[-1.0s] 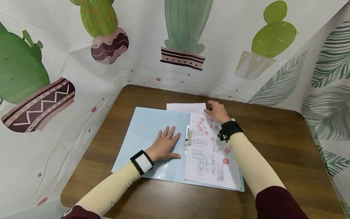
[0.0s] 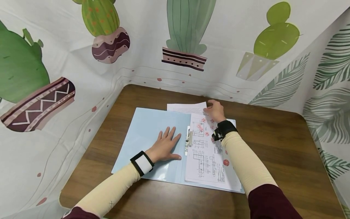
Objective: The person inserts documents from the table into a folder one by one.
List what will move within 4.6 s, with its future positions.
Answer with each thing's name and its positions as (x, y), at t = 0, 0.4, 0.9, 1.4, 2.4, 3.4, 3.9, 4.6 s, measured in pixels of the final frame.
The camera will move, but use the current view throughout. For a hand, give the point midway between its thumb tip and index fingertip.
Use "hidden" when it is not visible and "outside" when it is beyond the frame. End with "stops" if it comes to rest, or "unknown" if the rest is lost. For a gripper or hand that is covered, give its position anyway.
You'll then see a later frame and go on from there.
white sheet with printed text: (187, 108) (187, 108) (187, 108) (188, 107) (193, 101) (255, 99) (245, 132) (224, 151)
right hand: (204, 105) (202, 108) (202, 109) (202, 107) (205, 86) (292, 80) (272, 113) (242, 128)

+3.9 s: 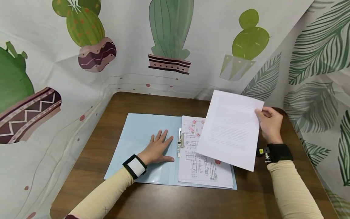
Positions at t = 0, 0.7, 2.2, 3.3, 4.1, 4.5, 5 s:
white sheet with printed text: (231, 129) (214, 149) (204, 150) stops
right hand: (254, 109) (229, 125) (219, 124) (216, 154) stops

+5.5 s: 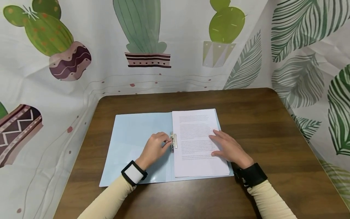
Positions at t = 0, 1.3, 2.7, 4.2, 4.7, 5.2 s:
light blue clip folder: (168, 146) (168, 146) (168, 146) (196, 139) (198, 141) (197, 144)
left hand: (169, 143) (170, 140) (106, 146) (187, 128) (195, 135) (195, 137)

